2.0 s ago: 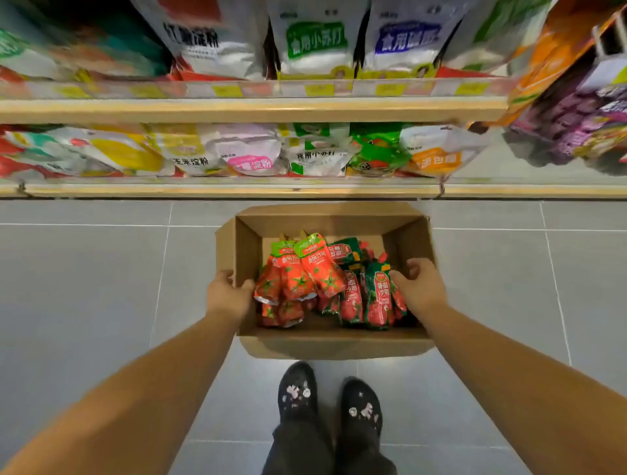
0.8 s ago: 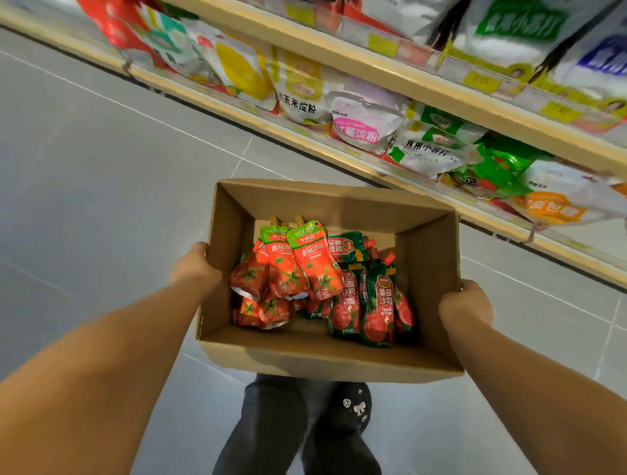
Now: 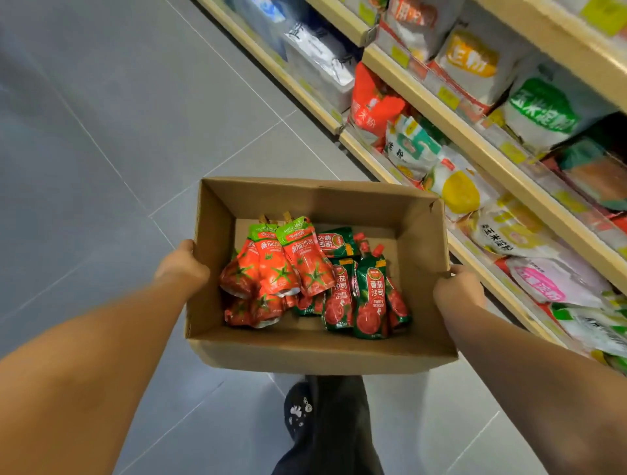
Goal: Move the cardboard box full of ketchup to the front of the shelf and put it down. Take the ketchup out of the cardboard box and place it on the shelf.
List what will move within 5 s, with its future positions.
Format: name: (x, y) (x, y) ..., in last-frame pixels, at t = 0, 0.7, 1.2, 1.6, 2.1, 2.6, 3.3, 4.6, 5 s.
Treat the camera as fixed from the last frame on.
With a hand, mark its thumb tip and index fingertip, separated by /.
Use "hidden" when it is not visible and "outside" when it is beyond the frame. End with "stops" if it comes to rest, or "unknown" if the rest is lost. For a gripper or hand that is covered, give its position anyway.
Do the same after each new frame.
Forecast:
open cardboard box: (321, 276) (212, 161) (159, 98) (139, 40) (107, 1) outside (129, 21) (148, 13) (148, 13)
dark green ketchup pouch: (371, 297) (371, 297) (371, 297) (371, 297) (371, 297) (371, 297) (371, 297) (166, 54) outside
left hand: (199, 267)/(194, 241) (87, 169)/(81, 156) (33, 85)/(35, 77) (21, 29)/(24, 24) outside outside outside (169, 40)/(170, 48) outside
right hand: (446, 281)/(445, 266) (300, 114)/(297, 118) (234, 50)/(243, 55) outside outside outside (152, 32)/(167, 37) (184, 44)/(190, 50) outside

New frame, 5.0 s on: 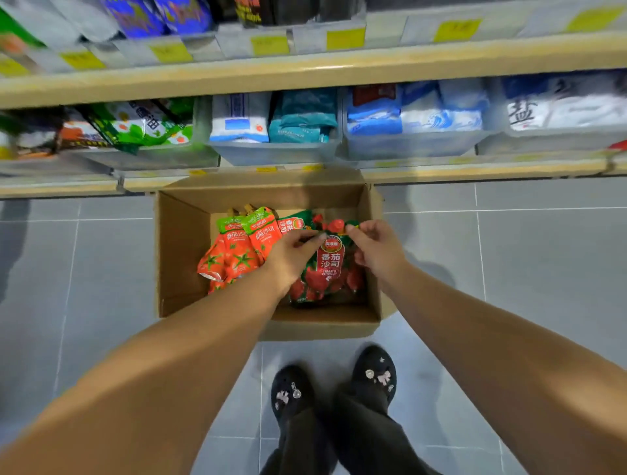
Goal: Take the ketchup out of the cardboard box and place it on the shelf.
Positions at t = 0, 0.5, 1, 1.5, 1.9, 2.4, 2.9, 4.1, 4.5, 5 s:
dark green ketchup pouch: (328, 260) (448, 206) (575, 93) (557, 7) outside outside outside outside stops
left hand: (323, 232)/(321, 234) (602, 107)/(587, 138) outside outside outside outside outside outside (317, 151)/(305, 134) (304, 241)/(307, 243)
right hand: (347, 225)/(358, 231) outside/(602, 167) outside outside outside outside outside outside (370, 136)/(368, 121) (316, 224)/(318, 229)

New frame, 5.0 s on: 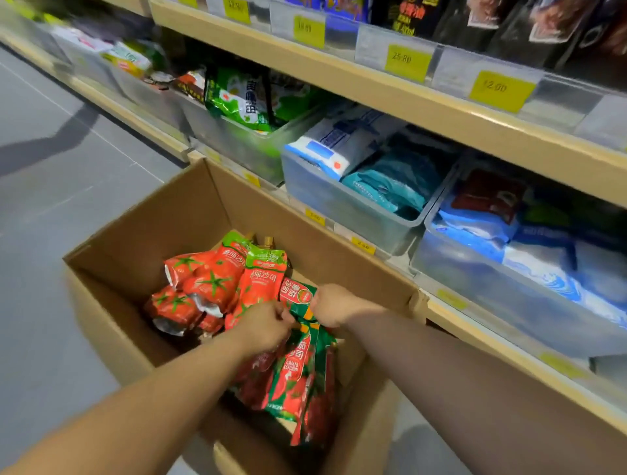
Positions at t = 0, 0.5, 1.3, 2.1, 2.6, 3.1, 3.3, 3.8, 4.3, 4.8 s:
dark green ketchup pouch: (292, 367) (294, 366) (297, 269) outside outside outside outside outside outside outside
left hand: (290, 318)/(292, 323) (324, 345)/(312, 354) (279, 213)/(291, 228) outside outside outside outside outside outside (272, 272)/(273, 269)
right hand: (318, 309)/(315, 316) (328, 325)/(324, 329) (333, 226)/(342, 258) outside outside outside outside outside outside (339, 271)/(330, 258)

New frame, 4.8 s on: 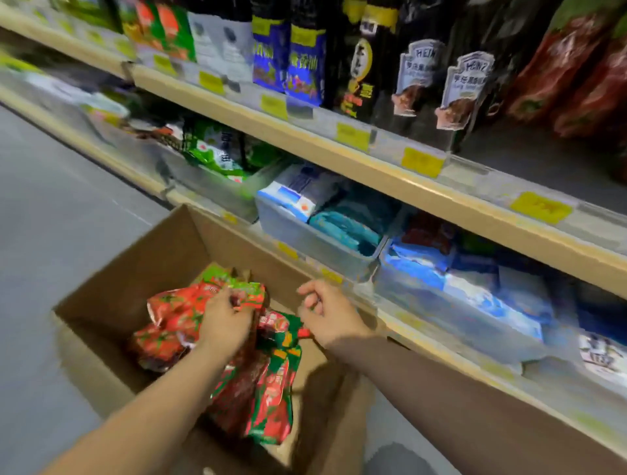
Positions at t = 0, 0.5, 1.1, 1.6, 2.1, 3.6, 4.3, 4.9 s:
red ketchup pouch with light green top: (240, 309) (237, 316) (237, 304) (339, 233) (550, 183) (615, 101) (622, 99) (622, 99)
left hand: (247, 308)/(248, 305) (237, 327)/(237, 331) (229, 308)/(236, 305) (310, 216)/(312, 238) (520, 143)/(512, 169) (578, 140)/(573, 133) (471, 115)/(502, 109) (201, 303)/(200, 301)
right hand: (304, 306)/(297, 294) (255, 335)/(244, 342) (259, 301)/(258, 303) (363, 241)/(360, 251) (589, 194)/(583, 203) (615, 153)/(600, 145) (525, 137)/(545, 130) (252, 292)/(253, 288)

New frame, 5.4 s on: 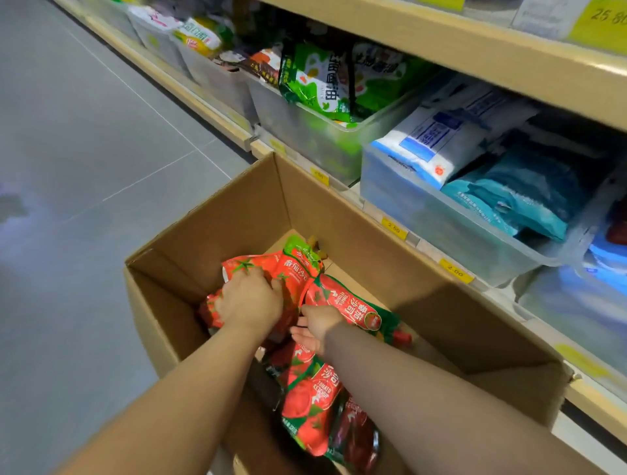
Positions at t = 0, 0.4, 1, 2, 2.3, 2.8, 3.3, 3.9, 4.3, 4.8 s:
red ketchup pouch with light green top: (284, 284) (325, 287) hidden hidden hidden outside outside outside stops
left hand: (272, 278)/(258, 279) (291, 275)/(294, 292) (559, 130)/(517, 178) outside outside outside outside outside (366, 321)/(361, 329) (337, 342)/(351, 323)
right hand: (301, 312)/(297, 308) (345, 289)/(345, 289) outside outside outside outside outside outside (419, 323)/(426, 329) (379, 338)/(368, 336)

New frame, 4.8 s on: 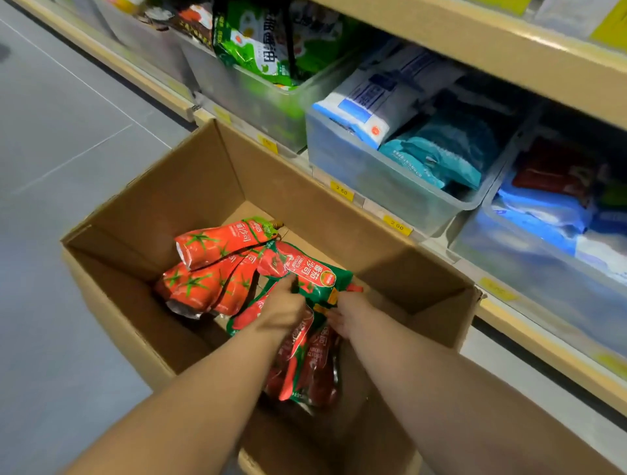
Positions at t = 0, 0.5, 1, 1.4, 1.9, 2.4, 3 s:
dark green ketchup pouch: (308, 270) (302, 261) (357, 260) (481, 198) outside outside outside
left hand: (295, 300)/(307, 283) (303, 286)/(303, 284) (363, 234)/(389, 228) outside outside outside outside
right hand: (334, 294)/(324, 293) (339, 282)/(334, 281) (400, 223)/(403, 242) outside unknown

